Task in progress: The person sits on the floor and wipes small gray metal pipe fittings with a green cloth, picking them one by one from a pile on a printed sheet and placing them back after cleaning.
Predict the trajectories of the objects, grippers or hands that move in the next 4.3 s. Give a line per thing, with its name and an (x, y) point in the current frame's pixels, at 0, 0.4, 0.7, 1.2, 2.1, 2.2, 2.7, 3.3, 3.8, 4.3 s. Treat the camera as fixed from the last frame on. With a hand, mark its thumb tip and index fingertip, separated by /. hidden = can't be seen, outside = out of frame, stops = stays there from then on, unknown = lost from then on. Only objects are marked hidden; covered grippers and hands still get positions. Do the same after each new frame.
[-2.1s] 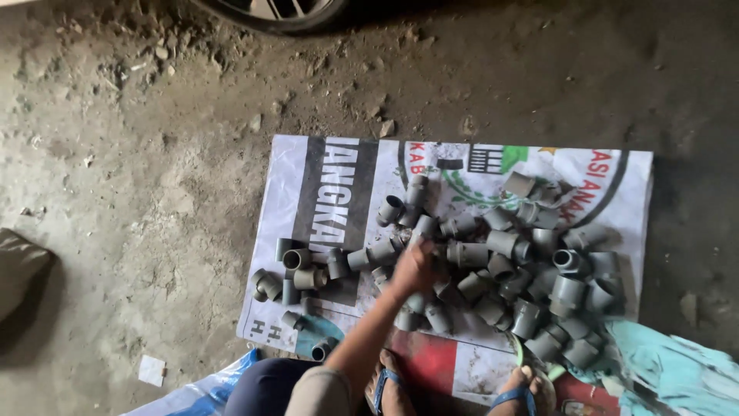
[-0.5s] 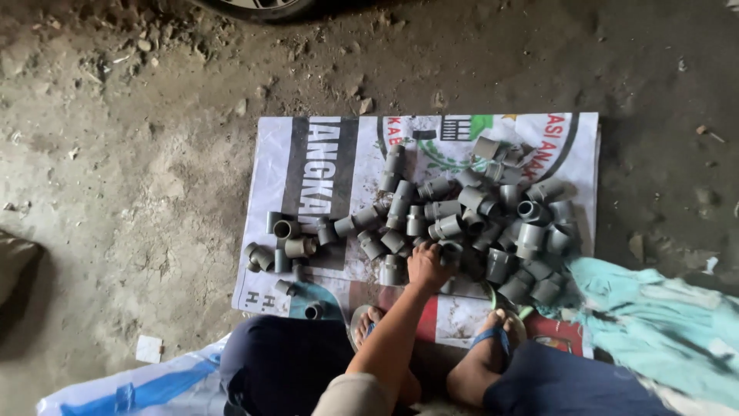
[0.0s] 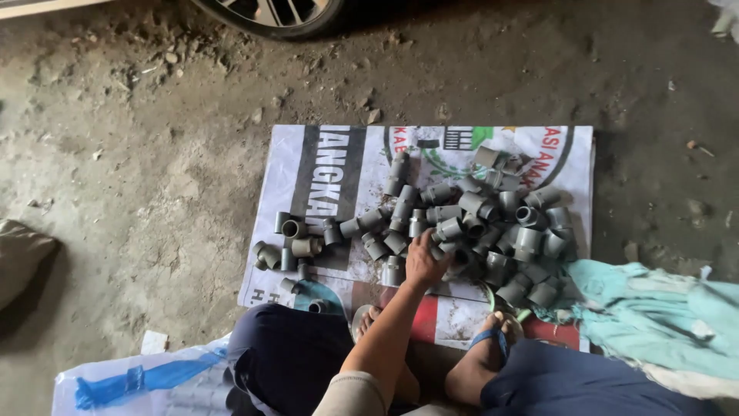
green cloth: hidden hidden (688, 333) (671, 328) (594, 329) (587, 327) (582, 312) (586, 301) (591, 291) (579, 290)
gray threaded pipe adapter: hidden hidden (460, 306) (465, 301) (564, 335) (561, 332) (596, 335) (605, 326) (603, 312) (573, 324)
gray pipe socket fitting: hidden hidden hidden hidden hidden hidden hidden hidden (500, 272) (506, 308)
left hand: (450, 256)/(437, 231) (464, 297)/(462, 263) (456, 319)/(433, 290) (463, 315)/(433, 299) (548, 334)/(548, 314) (545, 329)/(544, 311) (419, 241)/(417, 255) (505, 278)/(483, 273) (506, 283)/(493, 269) (502, 308)/(501, 308)

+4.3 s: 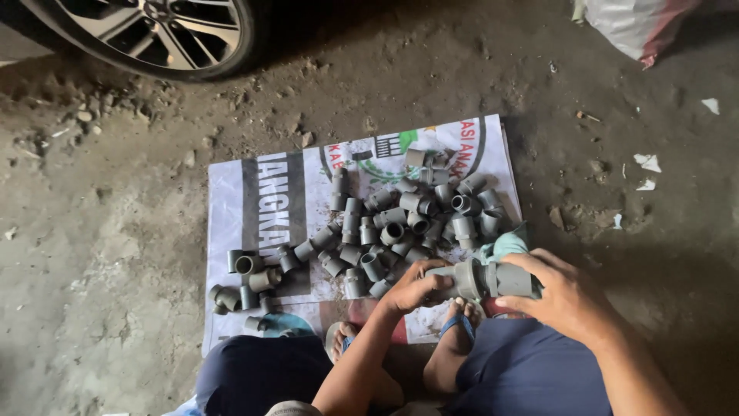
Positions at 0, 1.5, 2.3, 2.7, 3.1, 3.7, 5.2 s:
green cloth: (508, 248) (499, 295) (449, 303) (449, 258) (442, 325) (439, 277) hidden
gray pipe socket fitting: (454, 281) (395, 260) (467, 279) (423, 275) (393, 271) (423, 287) (245, 334)
left hand: (449, 282)/(450, 283) (402, 276)/(398, 272) (430, 299)/(419, 250) (413, 275)/(424, 248) (372, 254)/(409, 247) (418, 274)/(421, 289) (258, 329)/(239, 326)
right hand: (502, 302)/(503, 263) (507, 279)/(498, 249) (507, 244)/(492, 259) (447, 285)/(464, 242) (474, 302)/(456, 274) (451, 271)/(442, 251) unknown

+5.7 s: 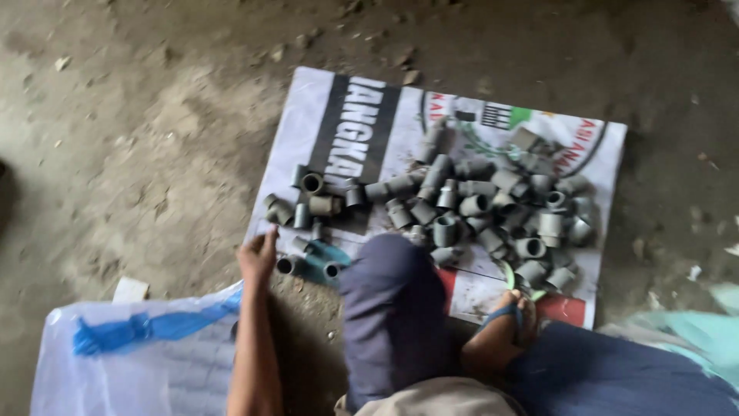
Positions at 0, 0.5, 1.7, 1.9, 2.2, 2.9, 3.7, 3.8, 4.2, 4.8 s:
green cloth: hidden (681, 320) outside outside (569, 281) (517, 268) (543, 308) (536, 310) (535, 305) (665, 254)
gray threaded pipe adapter: hidden hidden (533, 194) (647, 245) (548, 232) (520, 216) (545, 245) (552, 244) (555, 250) (534, 221)
left hand: (278, 227)/(276, 233) (422, 185)/(418, 164) (510, 170)/(532, 195) (620, 209)/(611, 237) (543, 209)/(532, 221) (512, 208)/(502, 214) (542, 218)/(530, 230) (553, 240)/(537, 245) (550, 250)/(543, 247) (492, 184)/(493, 216)

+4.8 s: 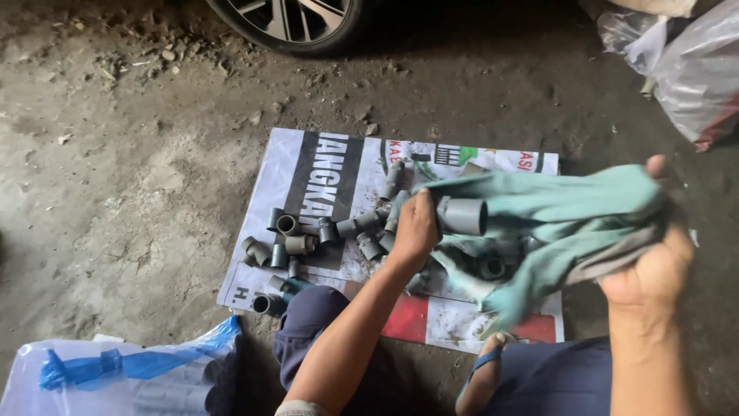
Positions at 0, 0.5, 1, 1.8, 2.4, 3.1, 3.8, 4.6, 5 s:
green cloth: (554, 225) (464, 276) (476, 277) (478, 262) (478, 262) (512, 241) (499, 253) (483, 262) (485, 271)
gray threaded pipe adapter: (460, 216) (461, 241) (468, 227) (469, 230) (469, 230) (468, 212) (482, 208) (478, 210) (482, 217)
left hand: (422, 189)/(427, 215) (442, 214)/(452, 235) (445, 219)/(457, 237) (438, 211)/(456, 232) (440, 205)/(456, 226) (429, 197)/(435, 222) (439, 209)/(446, 221) stops
right hand: (667, 194)/(647, 166) (462, 261)/(465, 207) (473, 235)/(481, 187) (471, 254)/(486, 194) (471, 252)/(475, 194) (532, 240)/(553, 177) (481, 231)/(527, 177) (474, 225)/(481, 216) (494, 236)/(487, 220)

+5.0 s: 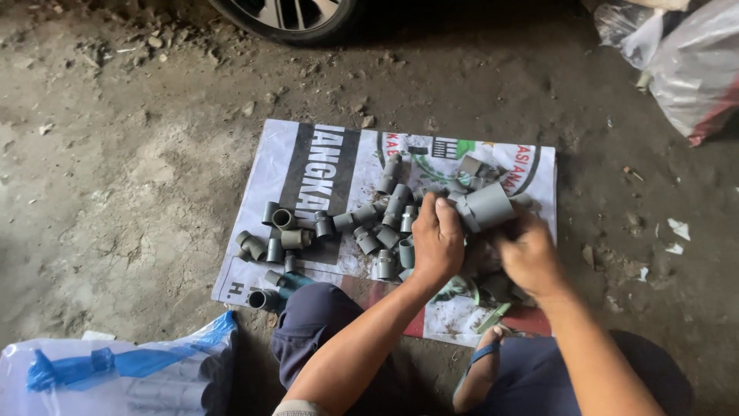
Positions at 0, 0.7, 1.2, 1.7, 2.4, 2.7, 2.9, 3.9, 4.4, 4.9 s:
green cloth: (485, 263) (498, 229) (492, 254) (490, 255) (458, 278) (485, 276) (466, 280) (482, 261) (540, 235) (476, 263)
gray threaded pipe adapter: (482, 209) (475, 217) (477, 232) (470, 228) (459, 234) (469, 205) (466, 222) (458, 201) (472, 223) (469, 228)
left hand: (438, 201)/(447, 210) (466, 217)/(466, 214) (459, 223)/(464, 219) (433, 195)/(446, 207) (429, 202)/(439, 218) (481, 211)/(470, 182) (458, 193)/(439, 197) (493, 215)/(471, 190) (492, 253)/(475, 216) (473, 258)/(453, 222)
right hand: (493, 228)/(487, 211) (488, 224)/(501, 186) (500, 208)/(497, 236) (504, 220)/(487, 213) (454, 255)/(468, 263) (487, 211)/(476, 216) (466, 252)/(474, 255) (528, 193)/(510, 221) (553, 228)/(534, 190) (485, 228)/(471, 208)

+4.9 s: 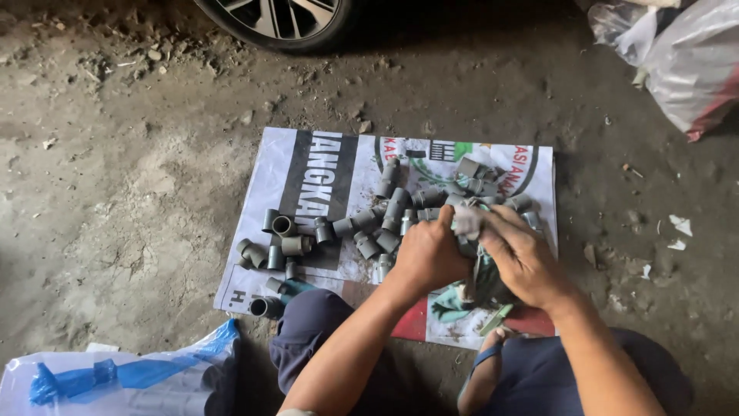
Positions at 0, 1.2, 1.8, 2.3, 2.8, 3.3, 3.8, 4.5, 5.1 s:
green cloth: (471, 266) (475, 262) (487, 276) (467, 268) (454, 285) (462, 269) (464, 317) (448, 290) (461, 281)
gray threaded pipe adapter: (464, 231) (472, 242) (474, 257) (465, 238) (452, 225) (438, 218) (457, 251) (447, 217) (380, 184)
left hand: (470, 261)/(449, 225) (463, 230)/(462, 237) (484, 260)/(472, 237) (465, 231)/(460, 227) (413, 198)/(430, 210) (411, 194)/(429, 210) (449, 221)/(448, 235) (443, 206)/(437, 181) (422, 187)/(404, 179)
right hand: (480, 231)/(465, 212) (494, 224)/(484, 224) (482, 238)/(478, 244) (487, 225)/(485, 227) (495, 237)/(489, 254) (458, 252)/(461, 244) (453, 290)/(461, 294) (443, 259)/(453, 262) (459, 274)/(453, 272)

